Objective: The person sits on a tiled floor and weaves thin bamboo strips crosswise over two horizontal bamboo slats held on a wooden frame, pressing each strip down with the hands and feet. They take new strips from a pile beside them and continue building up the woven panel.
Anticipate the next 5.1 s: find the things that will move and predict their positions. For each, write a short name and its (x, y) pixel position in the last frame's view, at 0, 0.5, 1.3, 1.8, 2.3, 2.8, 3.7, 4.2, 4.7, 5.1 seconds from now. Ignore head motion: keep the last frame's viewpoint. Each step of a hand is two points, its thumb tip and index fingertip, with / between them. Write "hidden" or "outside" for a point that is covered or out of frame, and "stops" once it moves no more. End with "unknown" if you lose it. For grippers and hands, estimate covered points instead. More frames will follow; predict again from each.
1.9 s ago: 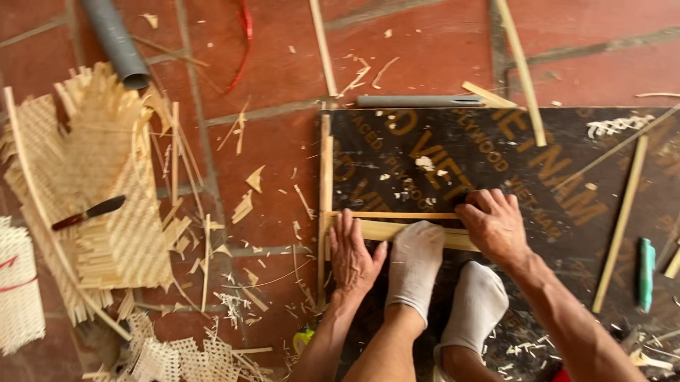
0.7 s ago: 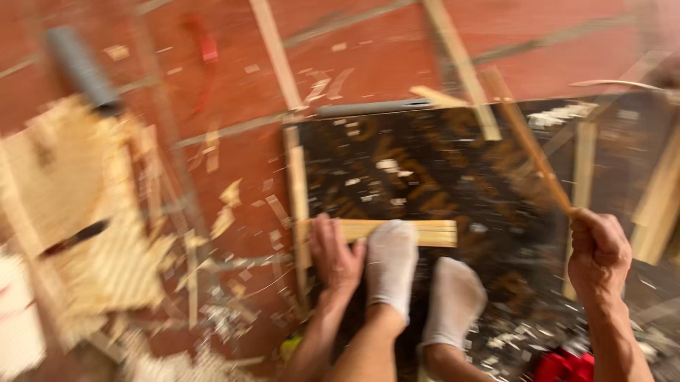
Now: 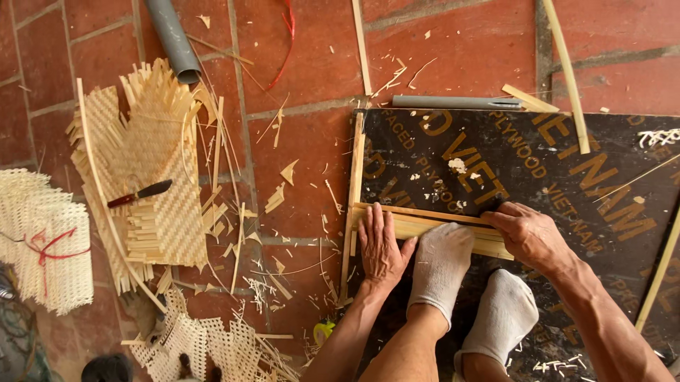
tan bamboo strip: hidden hidden outside (510, 170) (436, 201) (428, 213) (429, 213) hidden hidden hidden
tan bamboo strip: hidden hidden hidden hidden hidden hidden outside (437, 194) (437, 204) (437, 209)
left hand: (415, 237)/(387, 210) (411, 240)/(386, 210) (400, 244)/(378, 214) (411, 231)/(385, 207) (418, 227)/(390, 205) (418, 232)/(383, 205) (414, 226)/(383, 200) (419, 222)/(386, 199) (419, 223)/(384, 195) (414, 227)/(385, 198)
right hand: (505, 227)/(486, 213) (498, 235)/(498, 223) outside (614, 235)/(604, 224) (513, 203)/(503, 196) (503, 226)/(504, 219) outside (513, 200)/(503, 193) (514, 207)/(503, 197) (505, 222)/(506, 212)

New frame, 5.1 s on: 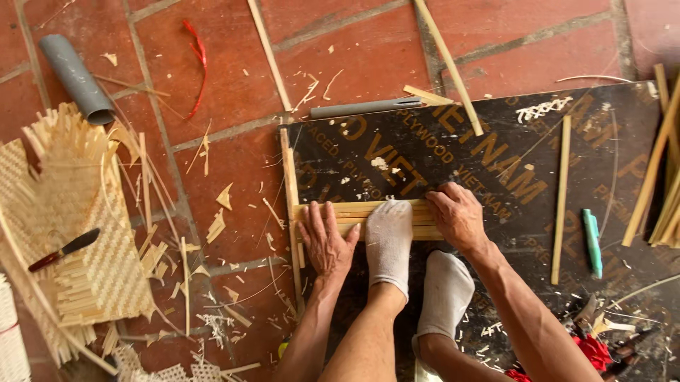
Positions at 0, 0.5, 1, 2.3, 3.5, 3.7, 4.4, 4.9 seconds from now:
tan bamboo strip: hidden (663, 155) (586, 165) (367, 197) (365, 200) (365, 200) (365, 200) hidden
orange-brown bamboo strip: hidden hidden hidden hidden hidden hidden (550, 102) (386, 150)
right hand: (431, 204)/(430, 195) (638, 240)/(638, 248) (571, 217)/(566, 216) (433, 193)/(431, 188) (658, 215)/(662, 220) (673, 218)/(677, 217) (572, 167)/(572, 163) (458, 166)/(454, 159)

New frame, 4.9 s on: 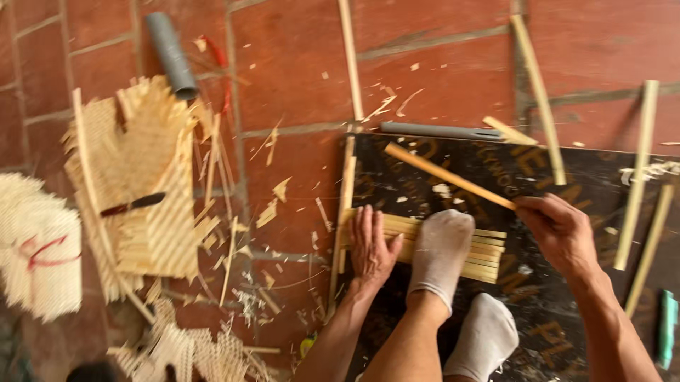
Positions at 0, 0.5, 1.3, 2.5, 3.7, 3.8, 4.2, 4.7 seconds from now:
orange-brown bamboo strip: (452, 177) (411, 207) (423, 223) hidden hidden hidden hidden hidden
pale yellow bamboo strip: (636, 175) (636, 175) (636, 175) (419, 200) (418, 219) stops
right hand: (529, 212)/(526, 203) (469, 210)/(461, 202) (512, 243)/(504, 230) (491, 201)/(484, 194) (503, 237)/(504, 233) (542, 246)/(540, 240) outside outside

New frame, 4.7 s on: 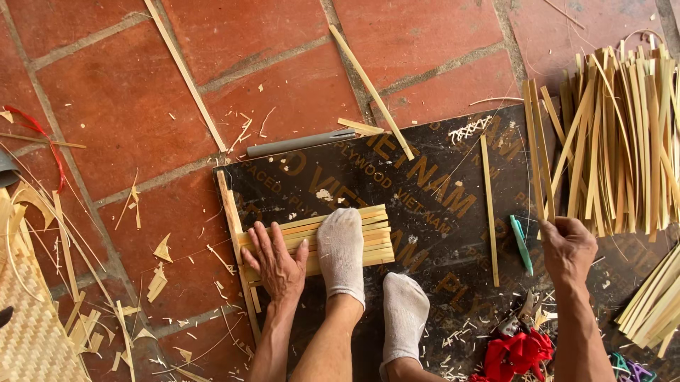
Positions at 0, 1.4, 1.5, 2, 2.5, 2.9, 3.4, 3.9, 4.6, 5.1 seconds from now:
light tan bamboo strip: (544, 154) (314, 204) (309, 207) (310, 217) (308, 215) hidden hidden hidden hidden hidden
light tan bamboo strip: (532, 154) hidden hidden (533, 157) (524, 144) (308, 198) (298, 203) (301, 208) (307, 210) (307, 210)
left hand: (305, 242)/(272, 223) (308, 236)/(273, 218) (308, 236)/(270, 219) (301, 242)/(268, 223) (300, 236)/(266, 221) (303, 228)/(273, 212) (309, 229)/(277, 213) (306, 233)/(277, 212) (292, 231)/(263, 208) (296, 230)/(266, 207)
right hand: (552, 222)/(551, 227) (365, 191)/(364, 186) (365, 193)/(366, 187) (383, 204)/(383, 199) (538, 210)/(542, 216) (377, 193)/(371, 189) (359, 187)/(355, 184) (364, 202)/(358, 190) (349, 234)/(358, 194) (351, 234)/(357, 194)

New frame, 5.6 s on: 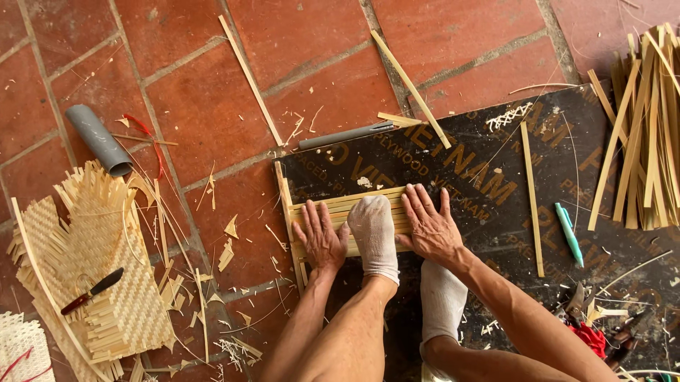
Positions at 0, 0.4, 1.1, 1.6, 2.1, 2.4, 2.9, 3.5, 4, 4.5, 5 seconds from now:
pale yellow bamboo strip: (613, 145) (613, 145) (636, 141) (400, 165) (360, 183) (356, 187) (354, 197) (357, 200) (357, 200) hidden hidden
tan bamboo strip: hidden hidden hidden hidden hidden hidden hidden (653, 144) (635, 116) (355, 181) (358, 186)
right hand: (396, 237)/(406, 194) (394, 242)/(405, 197) (611, 233)/(626, 231) (483, 187)/(477, 180) (421, 164)/(417, 162) (422, 173)/(419, 170) (426, 189)/(425, 185) (641, 191)/(646, 193) (623, 197)/(629, 198) (413, 176)/(405, 172) (407, 177)/(399, 172)

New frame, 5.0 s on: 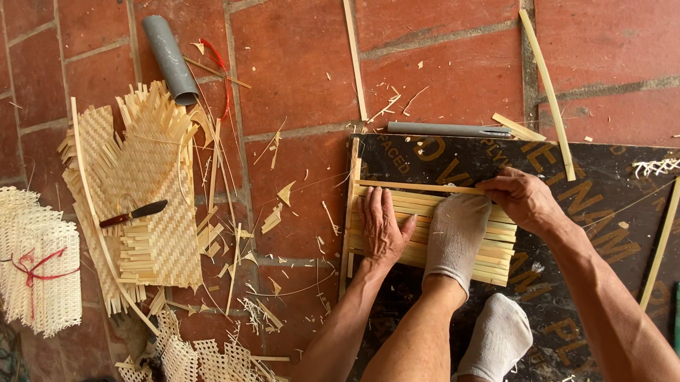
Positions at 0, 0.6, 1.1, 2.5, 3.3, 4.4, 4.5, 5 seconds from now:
slightly curved pale bamboo strip: (550, 93) (550, 93) (550, 93) (431, 178) (431, 182) (425, 190) (423, 190) (419, 189)
left hand: (415, 216)/(384, 189) (413, 213)/(386, 184) (412, 216)/(381, 188) (412, 207)/(392, 182) (412, 209)/(392, 183) (403, 213)/(390, 184) (400, 213)/(387, 184) (467, 213)/(478, 193)
right hand: (488, 195)/(480, 186) (483, 192)/(477, 187) (495, 203)/(498, 200) (495, 184)/(486, 178) (488, 183)/(479, 179) (493, 201)/(496, 197) (490, 201)/(494, 197) (517, 212)/(519, 203)

